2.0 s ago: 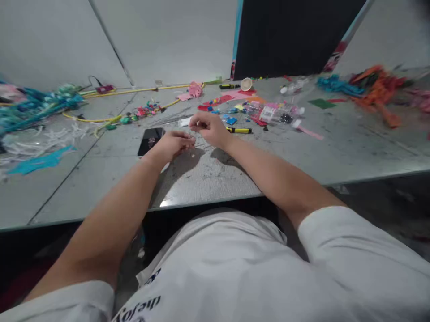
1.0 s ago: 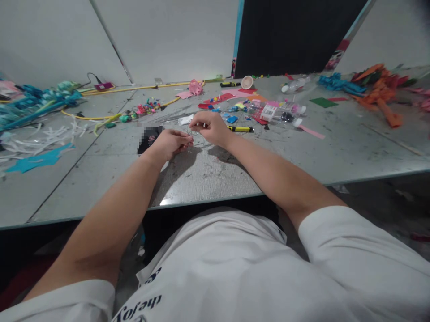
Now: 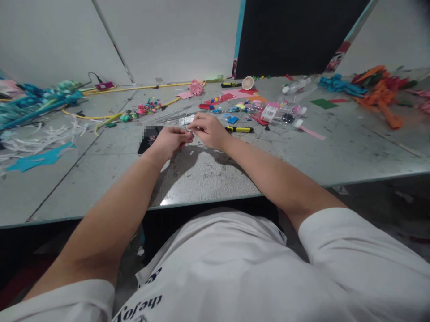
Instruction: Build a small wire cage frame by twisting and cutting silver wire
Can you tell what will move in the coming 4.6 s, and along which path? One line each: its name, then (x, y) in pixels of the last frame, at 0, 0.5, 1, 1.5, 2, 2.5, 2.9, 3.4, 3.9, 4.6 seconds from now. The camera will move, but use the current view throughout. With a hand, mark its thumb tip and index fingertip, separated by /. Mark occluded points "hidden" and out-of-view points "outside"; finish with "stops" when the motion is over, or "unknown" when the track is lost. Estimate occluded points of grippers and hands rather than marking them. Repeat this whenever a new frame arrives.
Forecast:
small silver wire frame: (189, 131) (189, 125) (193, 129) (195, 126) (197, 130) (196, 130) (197, 130) (192, 125) (192, 126) (188, 127)
left hand: (191, 128)/(190, 129) (191, 124)/(192, 127) (195, 127)/(194, 131) (199, 130)/(193, 132) (199, 132)/(191, 133) (198, 131)/(191, 132) (198, 132)/(192, 132) (189, 118)/(191, 119) (188, 118)/(190, 121) (185, 116)/(187, 117)
right hand: (191, 129)/(188, 133) (200, 124)/(193, 117) (194, 131)/(193, 129) (193, 128)/(194, 127) (192, 129)/(196, 128) (192, 130)/(198, 133) (197, 131)/(198, 129) (202, 132)/(199, 127) (189, 126)/(197, 130) (192, 129)/(195, 134)

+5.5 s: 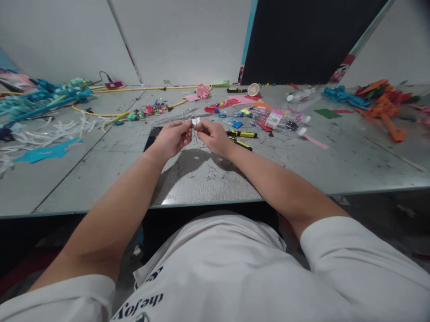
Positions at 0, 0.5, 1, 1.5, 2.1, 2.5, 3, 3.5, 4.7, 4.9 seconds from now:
small silver wire frame: (193, 127) (193, 131) (192, 133) (193, 137) (196, 143) (194, 143) (195, 139) (195, 141) stops
left hand: (191, 118)/(194, 121) (192, 121)/(194, 122) (193, 123)/(194, 126) (197, 137)/(190, 134) (197, 142)/(194, 144) (196, 138)/(195, 139) (196, 135)/(195, 136) (196, 138)/(196, 139) (199, 142)/(196, 145) (198, 142)/(193, 145)
right hand: (198, 134)/(200, 134) (193, 133)/(196, 134) (195, 134)/(198, 133) (197, 139)/(199, 137) (199, 147)/(198, 145) (198, 146)/(197, 146) (193, 136)/(198, 143) (193, 140)/(200, 143) stops

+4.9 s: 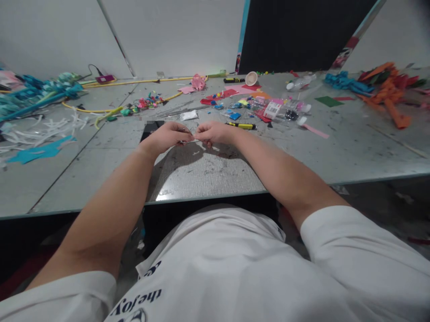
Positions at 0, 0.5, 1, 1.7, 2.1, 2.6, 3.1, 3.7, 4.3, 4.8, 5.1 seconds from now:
small silver wire frame: (193, 137) (194, 132) (192, 128) (190, 123) (190, 125) (189, 125) (191, 128) (195, 129) (192, 127) (190, 129) (188, 125)
left hand: (195, 136)/(190, 139) (193, 133)/(188, 136) (190, 131)/(187, 132) (188, 117)/(187, 120) (187, 116)/(188, 116) (188, 117)/(189, 119) (192, 121)/(193, 122) (194, 133)/(191, 132) (190, 126)/(189, 126) (192, 129)/(187, 129) (190, 124)/(185, 126)
right hand: (191, 138)/(200, 138) (194, 131)/(198, 132) (194, 127)/(198, 128) (195, 120)/(197, 117) (197, 117)/(204, 110) (198, 117)/(197, 112) (196, 121)/(201, 113) (198, 125)/(201, 120) (192, 126)/(198, 123) (194, 130)/(200, 126) (195, 129)/(196, 117)

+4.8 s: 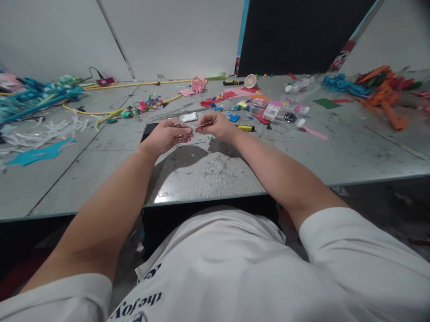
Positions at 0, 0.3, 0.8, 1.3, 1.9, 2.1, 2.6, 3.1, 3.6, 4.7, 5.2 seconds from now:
left hand: (192, 131)/(187, 131) (190, 126)/(185, 128) (192, 128)/(188, 130) (193, 131)/(188, 132) (193, 138)/(188, 139) (193, 136)/(189, 138) (190, 122)/(188, 128) (190, 127)/(185, 129) (193, 134)/(190, 137) (193, 131)/(189, 132) (188, 122)/(189, 127)
right hand: (194, 132)/(200, 128) (194, 130)/(196, 119) (191, 130)/(193, 123) (190, 124)/(192, 125) (184, 128)/(195, 132) (187, 128)/(195, 132) (193, 125)/(195, 129) (197, 129)/(192, 132) (193, 131)/(192, 134) (191, 132)/(193, 129) (191, 131)/(191, 119)

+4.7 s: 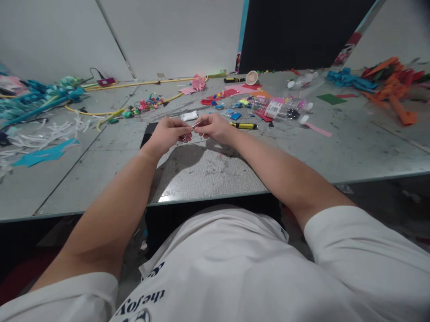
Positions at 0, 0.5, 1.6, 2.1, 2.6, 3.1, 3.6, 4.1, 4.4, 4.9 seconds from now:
left hand: (194, 129)/(190, 131) (189, 120)/(190, 125) (191, 124)/(189, 125) (188, 120)/(189, 125) (191, 128)/(187, 129) (194, 135)/(193, 136) (191, 137)/(192, 137) (190, 133)/(191, 132) (194, 130)/(193, 133) (193, 123)/(194, 125)
right hand: (192, 130)/(194, 127) (192, 129)/(191, 118) (197, 120)/(192, 118) (192, 117)/(193, 118) (194, 122)/(190, 122) (196, 128)/(200, 131) (192, 126)/(198, 130) (190, 130)/(197, 128) (195, 131)/(198, 125) (195, 126)/(196, 123)

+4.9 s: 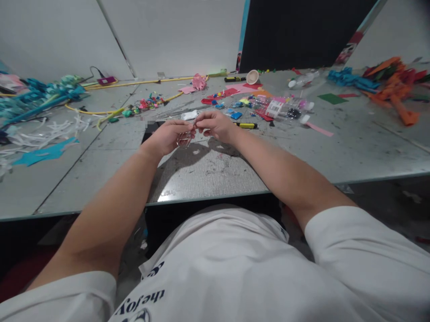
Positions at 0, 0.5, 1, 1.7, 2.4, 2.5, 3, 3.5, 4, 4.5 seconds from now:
small silver wire frame: (191, 132) (191, 125) (187, 129) (186, 133) (191, 123) (191, 122) (184, 135) (186, 134) stops
right hand: (195, 126)/(196, 122) (191, 120)/(194, 121) (187, 119)/(193, 120) (188, 126)/(190, 123) (189, 120)/(193, 122) (189, 120)/(193, 123) (194, 123)/(194, 115) stops

